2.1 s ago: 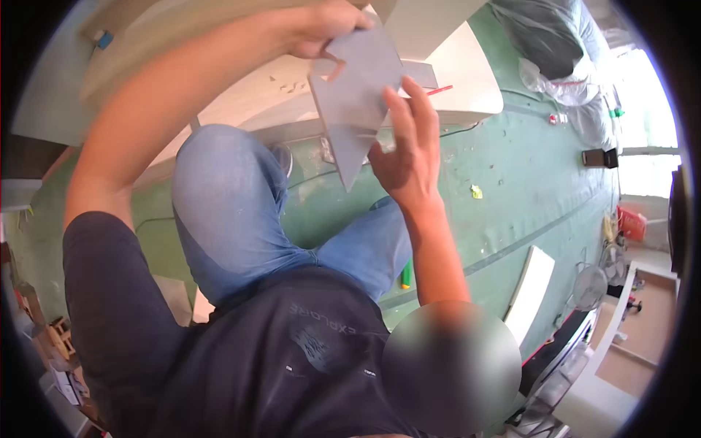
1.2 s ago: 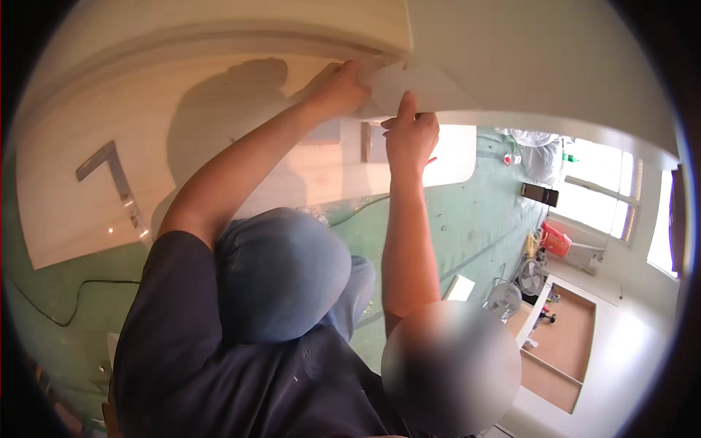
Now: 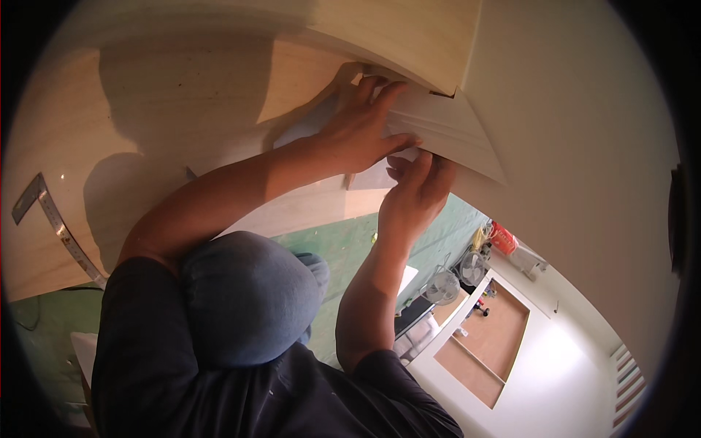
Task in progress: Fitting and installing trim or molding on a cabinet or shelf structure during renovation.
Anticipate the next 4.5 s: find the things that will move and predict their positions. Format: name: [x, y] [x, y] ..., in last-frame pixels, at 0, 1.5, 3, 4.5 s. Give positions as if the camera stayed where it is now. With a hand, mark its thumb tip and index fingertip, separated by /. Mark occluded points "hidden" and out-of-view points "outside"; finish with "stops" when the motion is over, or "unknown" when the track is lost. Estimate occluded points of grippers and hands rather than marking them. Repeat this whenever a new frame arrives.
notched grey panel: [440, 127] [442, 128] [431, 121] [429, 116]
left hand: [409, 141]/[399, 83] [408, 143]/[426, 96] [401, 124]/[400, 84] [388, 141]/[439, 115]
right hand: [430, 152]/[431, 141] [434, 187]/[479, 180] [460, 156]/[467, 120] [452, 148]/[462, 115]

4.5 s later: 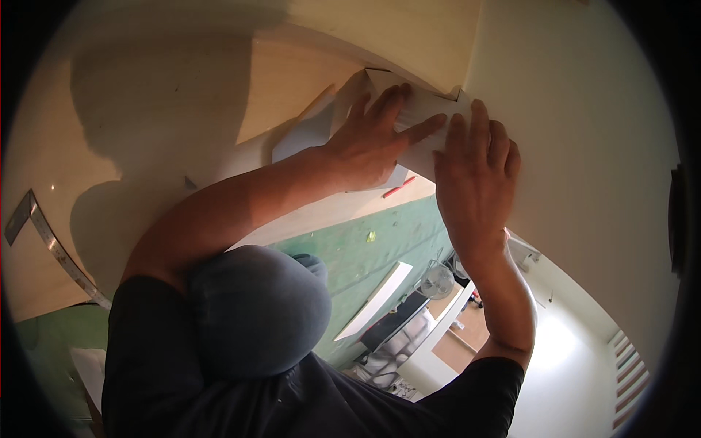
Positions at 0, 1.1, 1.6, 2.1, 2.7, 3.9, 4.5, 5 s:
notched grey panel: [429, 118] [432, 134] [424, 132] [427, 116] hidden hidden [427, 126] [427, 126]
short grey molding piece: [305, 137] [305, 137] [297, 160] [349, 167] [371, 143] [377, 142] [386, 138] [391, 141]
left hand: [387, 143]/[439, 117] [373, 136]/[419, 101] [389, 128]/[424, 71] [358, 87]/[433, 55] [383, 118]/[431, 69] [349, 112]/[394, 67] [365, 140]/[382, 85] [371, 140]/[383, 90]
right hand: [453, 150]/[464, 118] [293, 185]/[334, 158] [253, 169]/[305, 147] [317, 166]/[331, 154] [345, 137]/[351, 138] [352, 137]/[352, 142] [343, 137]/[357, 147] [346, 141]/[361, 149]

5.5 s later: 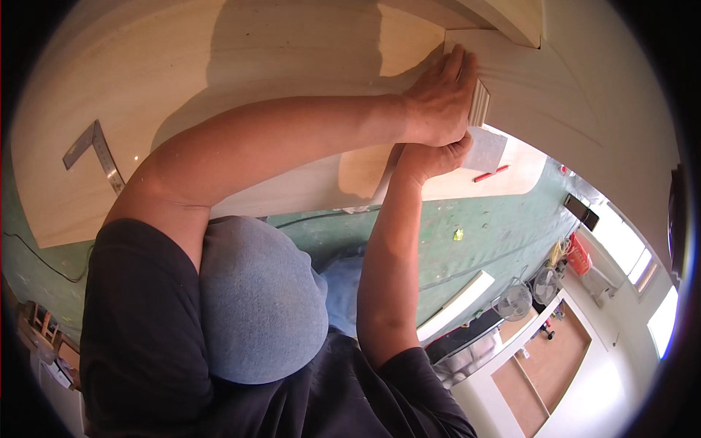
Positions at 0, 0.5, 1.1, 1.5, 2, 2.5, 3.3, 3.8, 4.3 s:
left hand: [458, 107]/[466, 56] [456, 111]/[464, 57] [453, 108]/[462, 57] [469, 108]/[464, 57] [478, 117]/[466, 57] [474, 111]/[460, 54] [487, 120]/[475, 64] [472, 128]/[478, 72] [470, 127]/[482, 75]
right hand: [436, 112]/[449, 122] [439, 114]/[448, 122] [436, 109]/[449, 119] [437, 108]/[446, 123] [435, 107]/[444, 122] [459, 152]/[469, 144] [536, 100]/[541, 71] [539, 108]/[537, 62] [553, 94]/[577, 86]

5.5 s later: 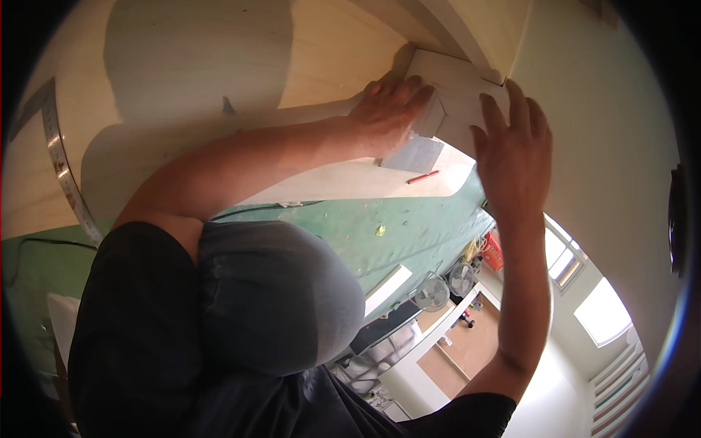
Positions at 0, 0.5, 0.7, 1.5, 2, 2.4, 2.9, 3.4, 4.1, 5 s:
notched grey panel: [464, 101] [473, 113] stops
left hand: [409, 133]/[428, 88] [397, 114]/[427, 78] [405, 110]/[437, 80] [427, 120]/[438, 82] [427, 124]/[431, 79] [426, 123]/[432, 80] [423, 122]/[429, 79] [420, 122]/[428, 79] [429, 140]/[428, 81] [428, 123]/[420, 69]
right hand: [484, 128]/[489, 103] [397, 131]/[394, 140] [391, 118]/[391, 128] [387, 120]/[391, 129] [384, 119]/[392, 127] [384, 119]/[392, 127] [389, 120]/[391, 126] [389, 119]/[392, 127] [383, 122]/[393, 129] [389, 118]/[384, 126]

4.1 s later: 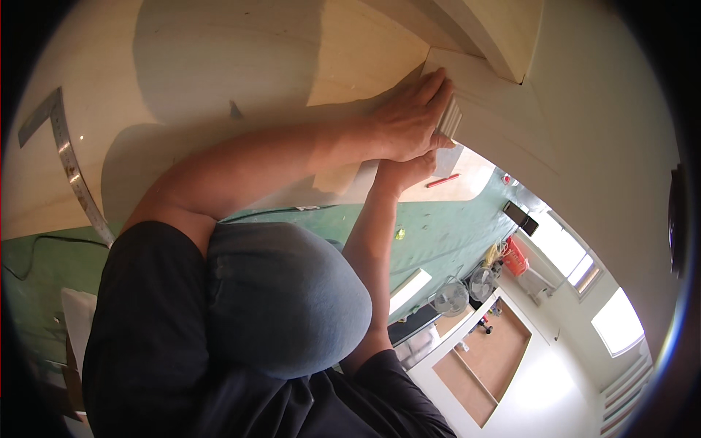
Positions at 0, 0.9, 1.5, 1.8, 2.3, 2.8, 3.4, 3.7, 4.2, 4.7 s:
short grey molding piece: [448, 119] [442, 107] [434, 101] [430, 98] [429, 100] [425, 99] [424, 100] [423, 96] [420, 99] [426, 113]
long grey molding piece: [446, 161] [446, 161] [446, 161] [446, 161] [446, 161] [446, 161] [436, 152] [442, 154] [452, 145] [444, 135]
left hand: [449, 142]/[446, 81] [447, 125]/[437, 68] [445, 116]/[431, 69] [439, 104]/[430, 74] [441, 110]/[423, 103] [441, 110]/[416, 94] [442, 110]/[418, 93] [436, 105]/[414, 90] [437, 97]/[413, 84] [447, 105]/[427, 109]
right hand: [401, 124]/[411, 131] [407, 119]/[403, 128] [414, 117]/[400, 124] [412, 114]/[397, 121] [412, 113]/[398, 120] [408, 134]/[407, 133] [429, 148]/[415, 153] [438, 143]/[430, 146] [397, 121]/[440, 137] [400, 118]/[452, 135]

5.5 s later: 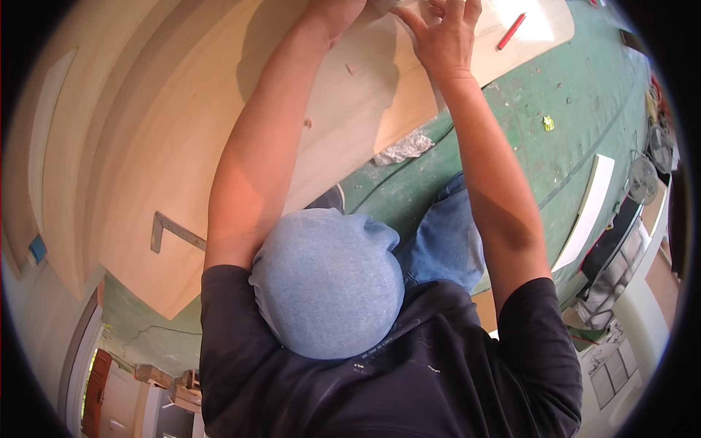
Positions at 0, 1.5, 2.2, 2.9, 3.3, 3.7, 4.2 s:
short grey molding piece: [380, 4] [382, 2] outside outside outside stops
left hand: outside outside outside outside [386, 12]/outside [391, 15]/outside [405, 3]/outside
right hand: [400, 11]/outside outside outside outside/[411, 1] outside outside outside

